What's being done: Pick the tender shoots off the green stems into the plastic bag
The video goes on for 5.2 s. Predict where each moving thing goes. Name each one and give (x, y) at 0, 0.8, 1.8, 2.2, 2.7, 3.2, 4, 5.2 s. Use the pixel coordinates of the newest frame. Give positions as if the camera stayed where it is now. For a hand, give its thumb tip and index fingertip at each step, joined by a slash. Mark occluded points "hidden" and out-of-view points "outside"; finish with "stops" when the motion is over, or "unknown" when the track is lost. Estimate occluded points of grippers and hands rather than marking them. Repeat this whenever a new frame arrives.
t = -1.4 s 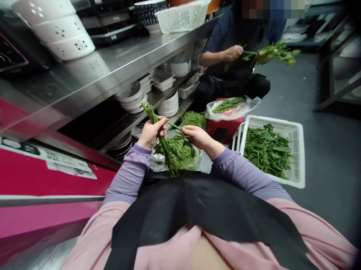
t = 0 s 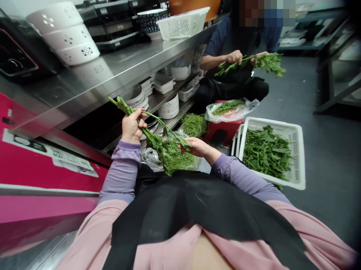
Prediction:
bunch of leafy green stems: (148, 133) (139, 127) (144, 131) (150, 135) (155, 138) (163, 142) (165, 137) (138, 125)
left hand: (142, 109)/(143, 110) (132, 105)/(132, 107) (141, 109)/(141, 111) (149, 113)/(150, 114) (161, 119)/(162, 121) (173, 126)/(172, 128) (168, 110)/(166, 119) (126, 97)/(129, 106)

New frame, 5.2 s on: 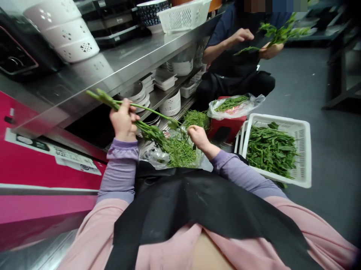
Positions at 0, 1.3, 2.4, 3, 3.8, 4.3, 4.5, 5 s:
bunch of leafy green stems: (139, 124) (123, 121) (153, 133) (162, 138) (167, 140) (162, 139) (158, 136) (158, 133)
left hand: (125, 95)/(128, 104) (101, 101)/(106, 103) (155, 108)/(154, 115) (171, 120)/(170, 123) (171, 118)/(172, 124) (168, 115)/(167, 121) (162, 108)/(160, 116) (162, 104)/(160, 113)
right hand: (190, 132)/(189, 135) (185, 146)/(185, 139) (195, 122)/(198, 127) (185, 135)/(189, 136) (173, 144)/(174, 143) (185, 139)/(183, 141) (187, 140)/(184, 140) (182, 139)/(185, 139)

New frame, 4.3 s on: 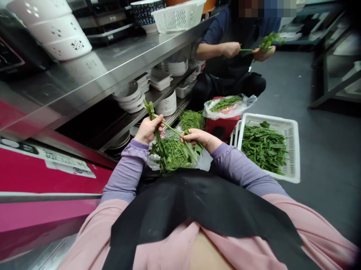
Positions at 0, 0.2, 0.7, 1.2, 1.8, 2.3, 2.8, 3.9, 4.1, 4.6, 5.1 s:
bunch of leafy green stems: (159, 140) (155, 137) (155, 133) (148, 129) (134, 127) (136, 126) (136, 127) (147, 134) (148, 135) (153, 138) (164, 141)
left hand: (165, 115)/(164, 121) (158, 107)/(157, 116) (159, 104)/(157, 113) (141, 101)/(142, 110) (124, 98)/(126, 108) (122, 95)/(125, 107) (126, 96)/(128, 108) (146, 106)/(145, 116) (148, 108)/(147, 117) (157, 115)/(156, 122) (168, 117)/(166, 124)
right hand: (181, 139)/(180, 141) (184, 140)/(181, 140) (179, 139)/(181, 139) (184, 132)/(183, 135) (177, 137)/(173, 137) (177, 139)/(177, 139) (181, 130)/(181, 133) (189, 135)/(190, 137) (191, 136)/(193, 141) (186, 136)/(191, 144) (176, 136)/(175, 139)

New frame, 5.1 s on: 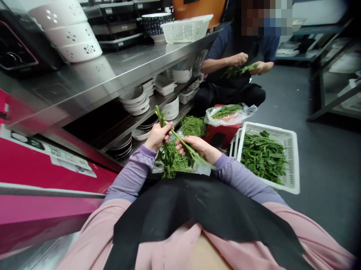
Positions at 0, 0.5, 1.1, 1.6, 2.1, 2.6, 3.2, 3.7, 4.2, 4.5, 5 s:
bunch of leafy green stems: (167, 144) (171, 146) (164, 146) (172, 144) (164, 141) (163, 135) (157, 133) (154, 131) (142, 122) (142, 122) (133, 120)
left hand: (173, 120)/(170, 127) (182, 133)/(178, 138) (174, 125)/(171, 131) (179, 126)/(176, 129) (171, 119)/(171, 122) (172, 113)/(170, 116) (167, 111)/(164, 115) (155, 103)/(152, 110) (133, 96)/(134, 102) (138, 98)/(136, 102) (125, 97)/(125, 103)
right hand: (179, 139)/(178, 143) (184, 139)/(186, 142) (181, 149)/(182, 150) (178, 143)/(176, 146) (189, 145)/(184, 146) (181, 148)/(182, 148) (179, 147)/(177, 148) (186, 140)/(182, 140) (189, 133)/(184, 137) (186, 137)/(184, 141) (186, 157)/(183, 147)

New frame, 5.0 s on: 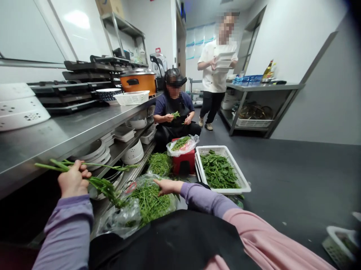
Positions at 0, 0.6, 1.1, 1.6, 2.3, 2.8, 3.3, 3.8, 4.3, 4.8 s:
bunch of leafy green stems: (92, 180) (119, 182) (119, 183) (137, 190) (137, 189) (138, 188) (126, 188) (125, 187) (104, 183) (103, 184)
left hand: (82, 160)/(81, 165) (115, 160)/(116, 164) (118, 160)/(118, 166) (140, 167)/(138, 172) unknown
right hand: (159, 201)/(154, 190) (149, 180)/(149, 182) (150, 186)/(150, 189) (152, 178)/(151, 183) (204, 158)/(205, 158) (145, 192)/(144, 191) (145, 189)/(144, 189) (147, 186)/(146, 188) (162, 183)/(162, 183) (145, 183)/(144, 186)

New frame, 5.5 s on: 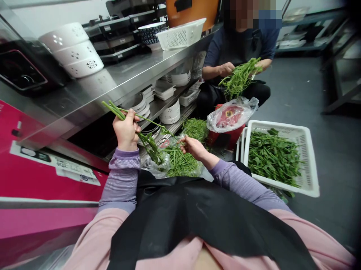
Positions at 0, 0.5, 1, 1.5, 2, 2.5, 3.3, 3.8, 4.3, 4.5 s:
bunch of leafy green stems: (139, 133) (134, 133) (150, 138) (160, 144) (166, 153) (167, 156) (173, 145) (160, 138) (161, 138) (151, 133)
left hand: (134, 107)/(133, 115) (128, 104)/(128, 114) (147, 111)/(144, 118) (164, 120)/(161, 126) (174, 135)/(171, 139) (170, 133)/(167, 137) (180, 127)/(177, 134) (167, 115)/(166, 122) (166, 113)/(167, 121) (153, 111)/(154, 118)
right hand: (185, 135)/(180, 142) (186, 150)/(189, 152) (179, 144)/(179, 149) (184, 138)/(182, 142) (182, 149)/(184, 151) unknown

